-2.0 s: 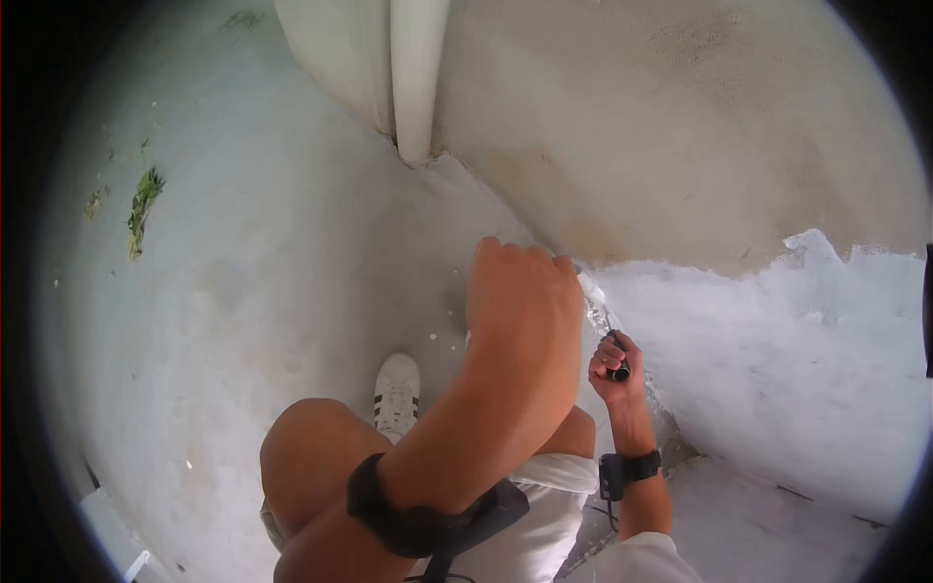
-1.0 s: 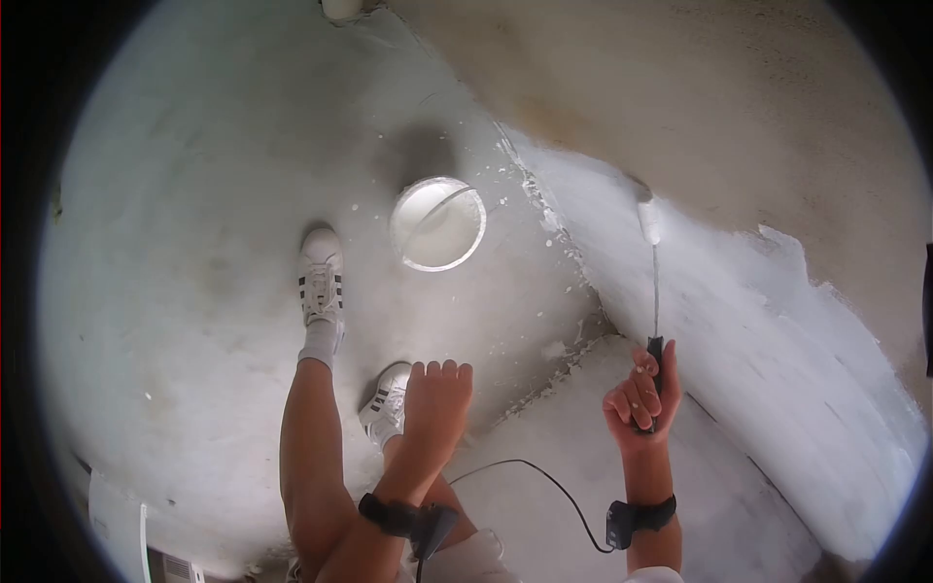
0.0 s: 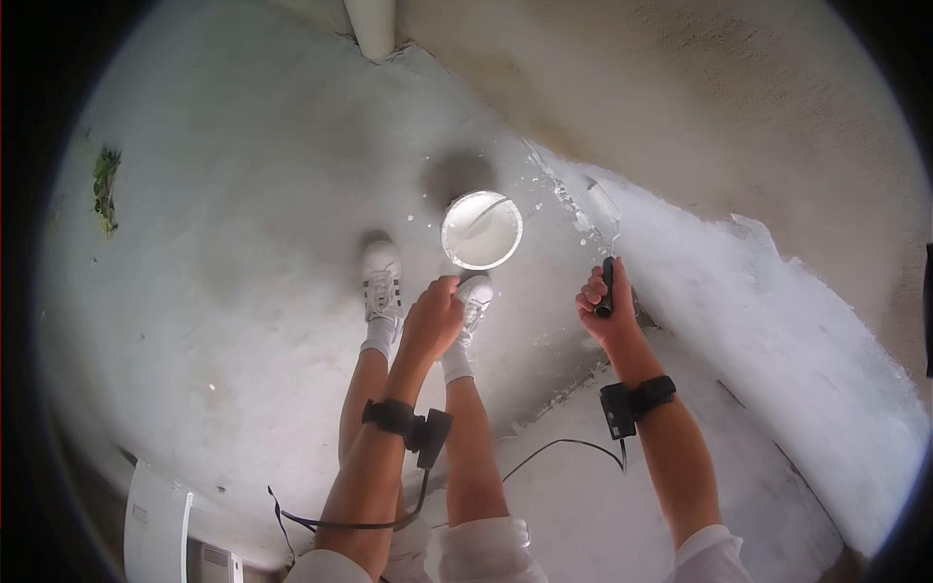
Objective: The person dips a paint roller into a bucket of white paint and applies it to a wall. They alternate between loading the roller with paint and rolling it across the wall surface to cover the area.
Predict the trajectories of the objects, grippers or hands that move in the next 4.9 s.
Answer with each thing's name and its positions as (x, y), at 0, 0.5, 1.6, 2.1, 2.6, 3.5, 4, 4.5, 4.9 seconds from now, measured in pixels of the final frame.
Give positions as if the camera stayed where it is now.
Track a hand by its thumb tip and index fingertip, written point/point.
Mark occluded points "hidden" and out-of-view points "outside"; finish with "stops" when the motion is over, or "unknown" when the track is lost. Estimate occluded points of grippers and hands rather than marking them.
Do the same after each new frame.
small paint roller with black handle: (611, 245) (713, 325) (679, 244) (676, 255) (687, 289) (628, 235) (691, 273) (702, 281) (626, 238)
left hand: (454, 299)/(454, 282) (422, 356)/(419, 343) (476, 280)/(471, 271) (435, 399)/(428, 386) (425, 479)/(393, 452) (395, 449)/(377, 434) (396, 451)/(379, 437) (397, 446)/(378, 430) (395, 442)/(378, 428)
right hand: (617, 257)/(601, 271) (706, 367)/(678, 384) (677, 322)/(655, 327) (670, 328)/(652, 336) (678, 352)/(659, 357) (628, 265)/(603, 287) (686, 333)/(651, 356) (688, 347)/(654, 370) (617, 267)/(593, 294)

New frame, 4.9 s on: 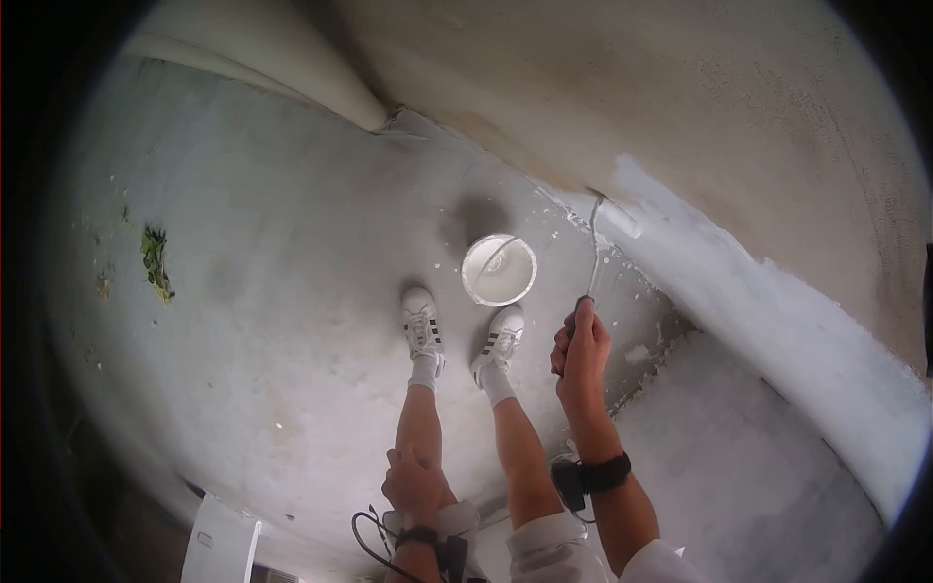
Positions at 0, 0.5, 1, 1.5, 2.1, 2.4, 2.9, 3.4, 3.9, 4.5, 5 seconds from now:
small paint roller with black handle: (595, 270) (560, 254) (582, 334) (660, 303) (573, 239) (602, 265) (663, 296) (609, 271) (640, 289) (626, 272) (617, 267)
right hand: (589, 298)/(570, 326) (564, 268)/(552, 280) (570, 387)/(574, 389) (654, 360)/(623, 382) (562, 250)/(555, 266) (578, 291)/(585, 312) (635, 353)/(644, 373) (585, 309)/(594, 325) (599, 335)/(604, 357) (587, 321)/(595, 345) (581, 313)/(588, 336)

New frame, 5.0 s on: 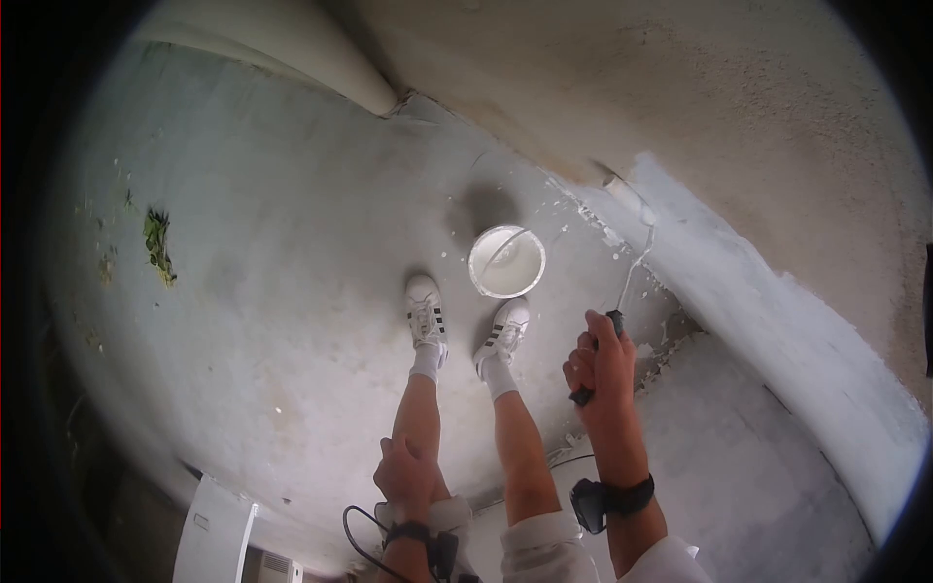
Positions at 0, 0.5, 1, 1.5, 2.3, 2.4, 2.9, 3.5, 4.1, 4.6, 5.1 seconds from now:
small paint roller with black handle: (633, 268) (653, 286) (616, 312) (562, 371) (574, 406) (577, 403) (539, 391) (548, 370) (542, 343) (548, 328) (532, 313)
left hand: (414, 450)/(407, 444) (413, 449)/(406, 446) (416, 456)/(406, 449) (410, 457)/(402, 452) (425, 464)/(420, 457) (442, 454)/(439, 446) (488, 403)/(490, 396) (490, 391)/(495, 389) (486, 344)/(482, 330) (497, 315)/(481, 285) (511, 296)/(483, 267)
right hand: (592, 314)/(599, 339) (611, 337)/(613, 365) (582, 358)/(580, 385) (548, 422)/(543, 444) (555, 438)/(542, 446) (559, 435)/(544, 440) (527, 417)/(510, 419) (535, 395)/(518, 396) (523, 375)/(512, 381) (528, 361)/(523, 368) (528, 349)/(522, 356)

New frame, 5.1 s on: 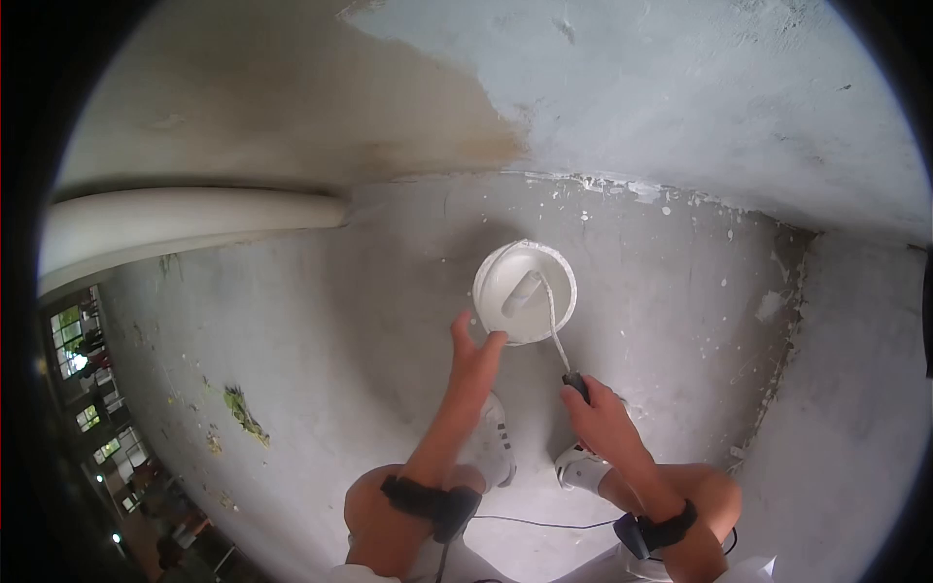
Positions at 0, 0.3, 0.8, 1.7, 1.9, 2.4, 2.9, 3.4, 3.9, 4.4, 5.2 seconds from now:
small paint roller with black handle: (555, 338) (552, 337) (550, 319) (534, 318) (531, 318) (551, 322) (540, 319) (554, 318) (522, 288) (523, 276) (521, 279)
white paint bucket: (525, 291) (525, 291) (525, 292) (528, 292) (529, 292) (527, 290) (526, 291) (523, 290) (470, 254) (471, 248) (472, 246)
left hand: (503, 331)/(468, 313) (496, 336)/(465, 313) (507, 321)/(478, 304) (493, 279)/(490, 277) (496, 278)/(488, 272) (471, 292)/(471, 286) (469, 296)/(472, 293) (465, 275)/(459, 283) (420, 250)/(419, 261) (413, 263)/(411, 275) (412, 260)/(410, 272)
right hand: (569, 391)/(573, 403) (570, 392)/(576, 402) (576, 367)/(586, 373) (552, 359)/(548, 340) (548, 351)/(550, 336) (586, 343)/(589, 330) (559, 339)/(568, 332) (600, 333)/(603, 325) (587, 316)/(584, 298) (585, 317)/(583, 298) (575, 308)/(580, 298)

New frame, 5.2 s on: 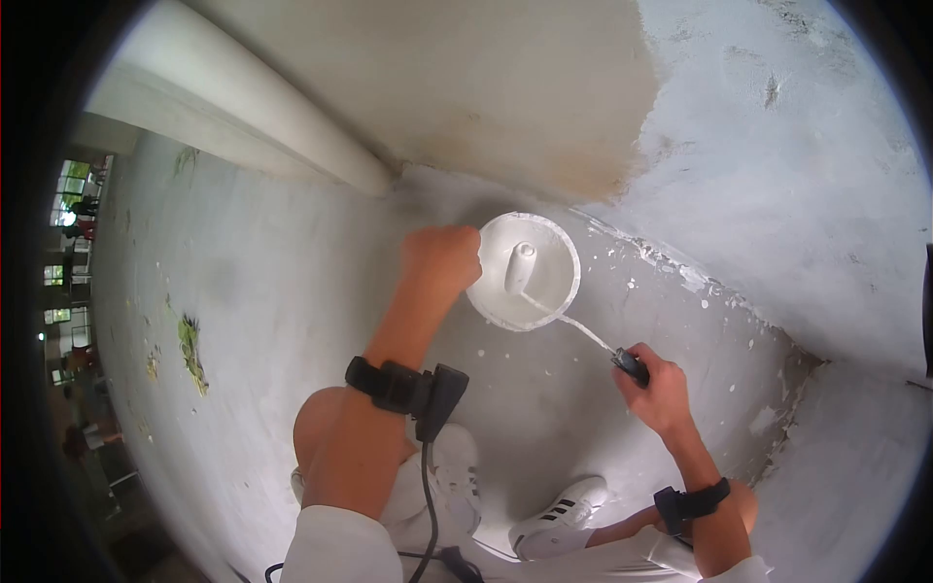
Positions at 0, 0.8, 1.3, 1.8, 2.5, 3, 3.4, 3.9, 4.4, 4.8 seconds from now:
small paint roller with black handle: (573, 324) (606, 313) (591, 320) (578, 327) (591, 346) (597, 336) (604, 329) (572, 337) (650, 288) (593, 242)
left hand: (466, 257)/(457, 269) (457, 261)/(452, 272) (460, 261)/(455, 276) (454, 267)/(457, 269) (470, 261)/(460, 275) (468, 274)/(460, 271) (459, 274)/(457, 267) (469, 271)/(458, 265) (475, 273)/(462, 269) (480, 279)/(463, 266)
right hand: (623, 372)/(629, 363) (613, 412)/(637, 419) (603, 409)/(621, 417) (601, 373)/(595, 403) (610, 395)/(615, 430) (598, 411)/(613, 430) (593, 416)/(606, 431) (591, 399)/(597, 427) (644, 340)/(635, 371) (593, 297)/(589, 326)

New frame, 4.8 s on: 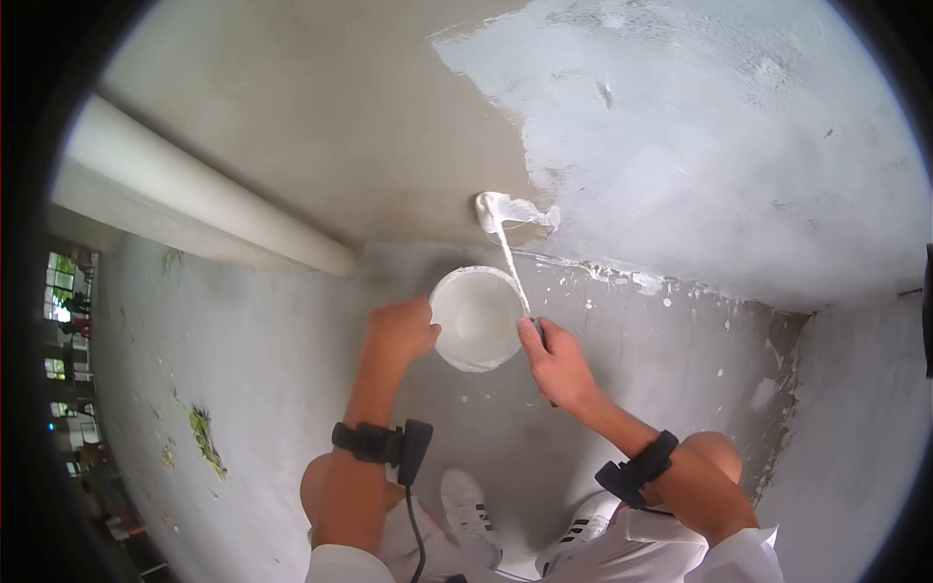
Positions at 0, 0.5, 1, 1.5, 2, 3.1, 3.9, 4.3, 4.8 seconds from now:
small paint roller with black handle: (515, 277) (583, 290) (500, 283) (485, 270) (624, 299) (558, 289) (573, 293) (491, 313) (619, 296)
left hand: (433, 330)/(419, 323) (433, 327)/(416, 327) (417, 403)/(399, 398) (463, 465)/(443, 381) (363, 355)/(355, 332) (286, 377)/(281, 370) (283, 369)/(281, 366) (250, 392)/(251, 382) (290, 358)/(280, 352)
right hand: (522, 323)/(532, 349) (589, 336)/(585, 367) (505, 324)/(507, 349) (491, 303)/(501, 331) (634, 338)/(636, 375) (570, 327)/(587, 361) (580, 324)/(599, 354) (469, 294)/(495, 325) (635, 328)/(647, 366)

